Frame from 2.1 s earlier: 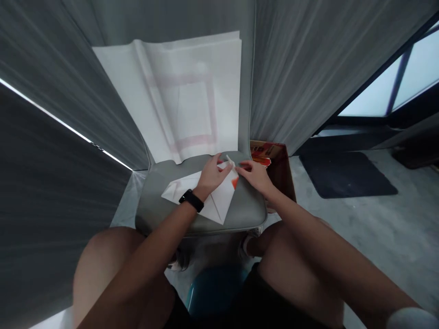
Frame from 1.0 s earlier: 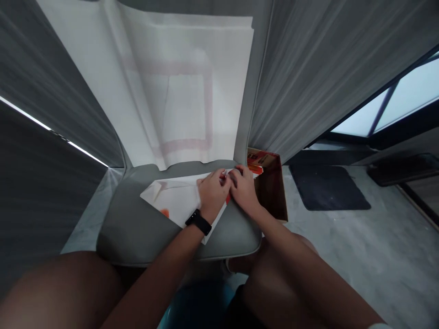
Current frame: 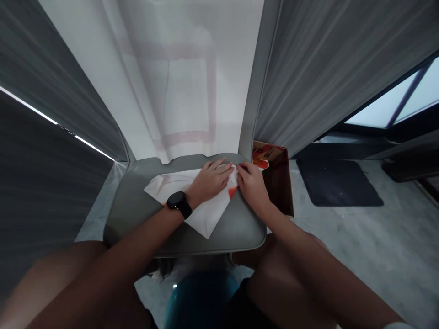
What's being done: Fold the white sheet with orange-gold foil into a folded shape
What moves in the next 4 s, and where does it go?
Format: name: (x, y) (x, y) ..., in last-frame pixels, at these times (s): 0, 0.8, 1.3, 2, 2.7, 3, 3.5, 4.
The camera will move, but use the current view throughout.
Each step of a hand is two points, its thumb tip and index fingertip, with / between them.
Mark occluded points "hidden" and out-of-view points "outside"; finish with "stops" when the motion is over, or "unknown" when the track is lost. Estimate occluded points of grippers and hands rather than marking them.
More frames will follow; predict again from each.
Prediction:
left hand: (226, 178)/(234, 170) (224, 190)/(227, 172) (222, 193)/(223, 178) (220, 181)/(218, 179) (220, 182)/(220, 176) (219, 184)/(221, 173) (220, 185)/(231, 175) (219, 186)/(232, 177)
right hand: (240, 174)/(232, 169) (234, 180)/(235, 166) (238, 175)/(232, 172) (235, 178)/(230, 175) (229, 186)/(221, 182) (231, 186)/(220, 183) (234, 182)/(227, 180) (239, 183)/(234, 179)

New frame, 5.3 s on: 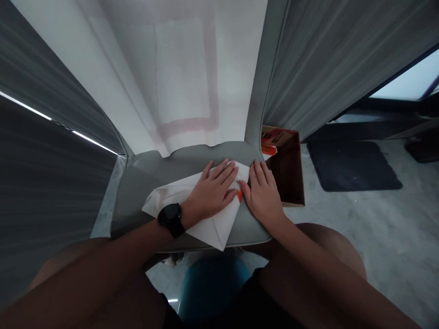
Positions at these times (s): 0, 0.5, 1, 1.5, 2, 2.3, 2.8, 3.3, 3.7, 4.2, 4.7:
left hand: (235, 190)/(239, 172) (231, 195)/(232, 175) (228, 184)/(227, 174) (226, 177)/(224, 176) (225, 181)/(236, 171) (220, 185)/(233, 174) (219, 190)/(232, 180) (217, 171)/(235, 166) (219, 179)/(238, 177) (224, 177)/(241, 174) (230, 185)/(240, 171)

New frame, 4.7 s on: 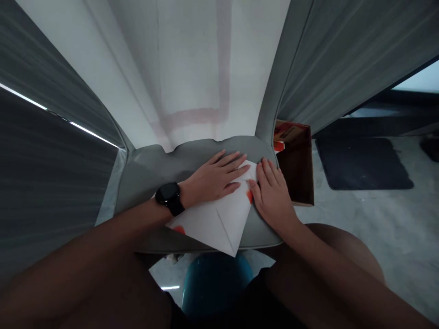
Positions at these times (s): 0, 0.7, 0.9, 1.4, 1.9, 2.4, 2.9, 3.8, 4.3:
folded white paper with orange-gold foil: (215, 204) (215, 203) (215, 204) (208, 198) (213, 219) (216, 253) (200, 231) (199, 204) (202, 207)
left hand: (239, 184)/(250, 169) (238, 185)/(247, 164) (239, 184)/(247, 165) (115, 197)/(112, 177) (162, 245)/(170, 215) (158, 261)/(173, 245) (99, 278)/(130, 245) (201, 214)/(200, 188) (199, 217)/(201, 199)
right hand: (251, 182)/(255, 163) (247, 183)/(257, 160) (244, 185)/(257, 162) (246, 180)/(242, 164) (247, 216)/(251, 189) (267, 244)/(253, 226) (279, 269)/(274, 250) (234, 235)/(232, 242) (235, 248)/(218, 240)

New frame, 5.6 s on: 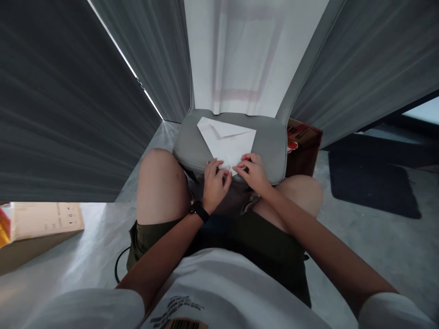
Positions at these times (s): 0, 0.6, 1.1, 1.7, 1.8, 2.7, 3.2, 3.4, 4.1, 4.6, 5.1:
folded white paper with orange-gold foil: (228, 143) (228, 143) (228, 143) (230, 142) (229, 142) (239, 146) (242, 148) (240, 147) (233, 149) (238, 150) (235, 141)
left hand: (229, 174)/(228, 176) (228, 173)/(224, 178) (229, 177)/(230, 188) (231, 170)/(233, 179) (231, 170)/(233, 179) (232, 174)/(231, 184) (234, 175)/(231, 185) (234, 175)/(232, 186) (233, 177)/(233, 187) (268, 197)/(264, 210) (207, 150)/(219, 146)
right hand: (234, 166)/(236, 169) (234, 166)/(238, 168) (235, 166)/(240, 164) (239, 165)/(243, 152) (239, 165)/(243, 152) (241, 172)/(239, 181) (234, 173)/(236, 184) (234, 173)/(236, 184) (240, 171)/(238, 184) (269, 152)/(273, 158) (253, 159)/(250, 149)

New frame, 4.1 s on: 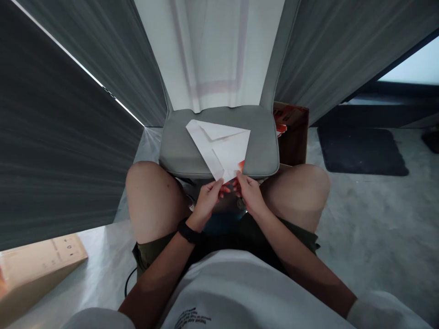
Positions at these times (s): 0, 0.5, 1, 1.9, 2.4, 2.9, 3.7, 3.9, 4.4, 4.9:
folded white paper with orange-gold foil: (222, 148) (228, 146) (223, 139) (216, 141) stops
left hand: (227, 177)/(229, 187) (267, 195)/(265, 207) (195, 154)/(207, 147) (203, 176)/(211, 167) (209, 167)/(209, 168) (209, 171)/(209, 172) (212, 164)/(209, 165) (212, 163)/(209, 165) (212, 163)/(209, 163) (211, 163)/(212, 161)
right hand: (233, 169)/(235, 183) (259, 143)/(265, 149) (244, 155)/(239, 144) (218, 176)/(211, 171) (219, 168)/(219, 172) (218, 172)/(219, 174) (222, 166)/(223, 171) (222, 166)/(223, 170) (223, 168)/(224, 166) (216, 182)/(211, 167)

